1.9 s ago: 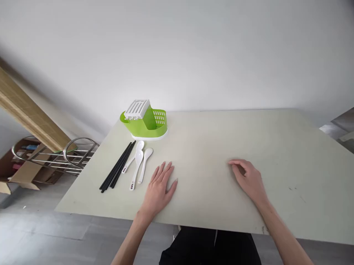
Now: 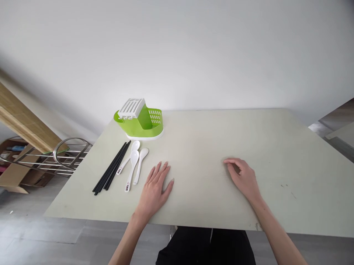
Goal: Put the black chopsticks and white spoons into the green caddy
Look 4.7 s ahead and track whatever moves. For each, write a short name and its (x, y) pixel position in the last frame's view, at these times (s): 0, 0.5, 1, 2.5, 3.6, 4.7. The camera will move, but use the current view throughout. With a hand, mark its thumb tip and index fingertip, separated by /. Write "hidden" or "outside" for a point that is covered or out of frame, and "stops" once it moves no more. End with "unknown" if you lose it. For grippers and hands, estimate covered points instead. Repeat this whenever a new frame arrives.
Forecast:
green utensil caddy: (140, 123) (140, 123) (140, 123) (215, 123) stops
white spoon: (141, 163) (141, 163) (141, 163) (141, 163) (163, 161) (245, 168)
long white spoon: (132, 170) (132, 170) (132, 170) (132, 170) (156, 175) (237, 175)
small white spoon: (129, 157) (129, 157) (129, 157) (129, 157) (155, 150) (227, 159)
pair of black chopsticks: (110, 168) (110, 168) (110, 168) (110, 168) (110, 168) (104, 179)
left hand: (171, 182)/(173, 166) (167, 178)/(170, 163) (129, 133)/(118, 114) (199, 138)/(207, 120) (166, 164)/(164, 149) (138, 158)/(135, 144)
right hand: (229, 164)/(224, 163) (230, 164)/(224, 163) (228, 163)/(221, 163) (228, 162)/(221, 162) (229, 163)/(222, 163) (268, 170)/(261, 167)

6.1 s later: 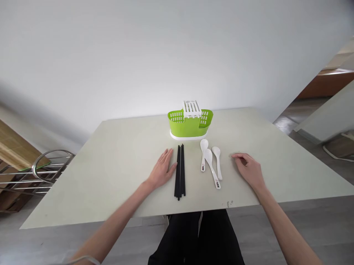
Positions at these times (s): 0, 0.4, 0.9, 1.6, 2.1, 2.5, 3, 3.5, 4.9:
pair of black chopsticks: (177, 172) (177, 172) (173, 169) (174, 170) (174, 169) (171, 165) (153, 154) (149, 126) (173, 92)
left hand: (176, 164)/(174, 149) (177, 162)/(173, 146) (176, 163)/(173, 146) (184, 168)/(176, 147) (178, 165)/(173, 150) (172, 162)/(168, 149) (156, 153)/(155, 155) (150, 130)/(146, 132) (176, 99)/(170, 98)

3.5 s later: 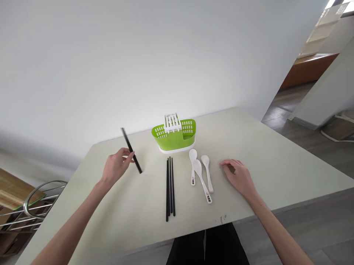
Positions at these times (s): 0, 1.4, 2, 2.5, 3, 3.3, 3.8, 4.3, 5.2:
pair of black chopsticks: (132, 151) (150, 114) (161, 122) stops
pair of black chopsticks: (168, 189) (168, 189) (168, 189) (168, 189) (168, 189) (166, 191) (152, 194) (145, 180) (150, 174)
left hand: (135, 154)/(132, 156) (156, 118)/(150, 119) (161, 130)/(159, 125) (160, 128)/(159, 127) (157, 154)/(153, 156) (165, 179)/(161, 182) (155, 183)/(154, 186) (146, 179)/(148, 183) (146, 169)/(147, 167)
right hand: (226, 166)/(221, 167) (224, 166)/(219, 166) (223, 165)/(219, 166) (223, 165)/(218, 166) (223, 165)/(220, 167) (224, 166)/(220, 166) (224, 166)/(220, 166) (225, 166)/(221, 166) (176, 188)/(172, 178)

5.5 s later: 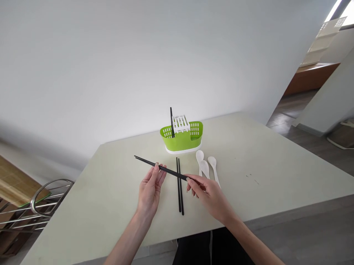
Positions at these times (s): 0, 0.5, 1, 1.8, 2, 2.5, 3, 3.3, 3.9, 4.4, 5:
pair of black chopsticks: (161, 168) (163, 168) (167, 169) (131, 114) (150, 115) (165, 122) stops
pair of black chopsticks: (180, 186) (180, 186) (180, 186) (180, 186) (180, 186) (180, 186) (180, 186) (180, 186) (159, 169) (162, 164) (161, 165)
left hand: (158, 166)/(158, 164) (160, 166)/(160, 165) (153, 162)/(154, 164) (121, 108)/(120, 111) (147, 108)/(144, 110) (167, 118)/(163, 120) (161, 116)/(157, 117) (174, 161)/(169, 162) (155, 176)/(160, 177) (160, 158)/(160, 160) (159, 161)/(158, 162)
right hand: (189, 179)/(181, 178) (194, 179)/(187, 178) (200, 179)/(192, 179) (241, 167)/(239, 164) (237, 170)/(235, 166) (235, 168)/(232, 166) (235, 168)/(232, 167) (236, 169)/(234, 168) (238, 171)/(236, 169) (178, 183)/(175, 178) (181, 182)/(178, 189)

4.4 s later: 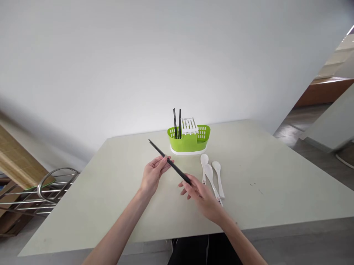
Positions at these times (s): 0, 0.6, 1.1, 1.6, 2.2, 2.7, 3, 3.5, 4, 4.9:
white spoon: (218, 177) (218, 177) (218, 177) (218, 177) (218, 177) (218, 177) (218, 177) (218, 177) (223, 172) (177, 177)
pair of black chopsticks: (170, 162) (168, 163) (174, 161) (147, 110) (168, 122) (171, 122) stops
left hand: (168, 157)/(167, 158) (166, 159)/(165, 160) (167, 155)/(168, 158) (145, 106)/(142, 109) (170, 122)/(167, 123) (173, 123)/(170, 124) (157, 127)/(157, 129) (152, 151)/(154, 156) (155, 152)/(158, 158) (173, 166)/(178, 171)
right hand: (184, 183)/(180, 177) (187, 181)/(182, 188) (196, 180)/(190, 183) (247, 170)/(245, 165) (244, 174)/(242, 170) (244, 174)/(241, 171) (243, 174)/(241, 172) (232, 171)/(230, 171) (222, 169)/(226, 178) (176, 173)/(180, 185)

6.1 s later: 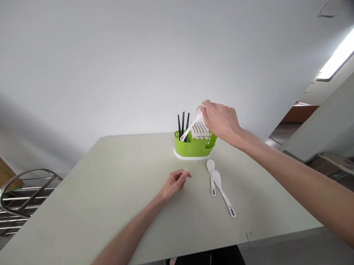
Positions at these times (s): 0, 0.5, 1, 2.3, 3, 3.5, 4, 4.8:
white spoon: (192, 124) (180, 134) hidden (179, 132) stops
long white spoon: (222, 191) (222, 191) (222, 191) (229, 192) (226, 190) (196, 170) (195, 161) (196, 121)
left hand: (187, 171)/(190, 180) (189, 172)/(189, 181) (189, 173)/(189, 182) (188, 169)/(187, 176) (190, 170)/(188, 178) (192, 173)/(192, 186) (188, 168)/(185, 179) (180, 163)/(182, 172)
right hand: (203, 109)/(204, 111) (191, 132)/(182, 129) (175, 136)/(176, 135) (213, 174)/(217, 173) (217, 164)/(224, 174) (194, 153)/(197, 159) (202, 149)/(206, 157) (206, 110)/(205, 113)

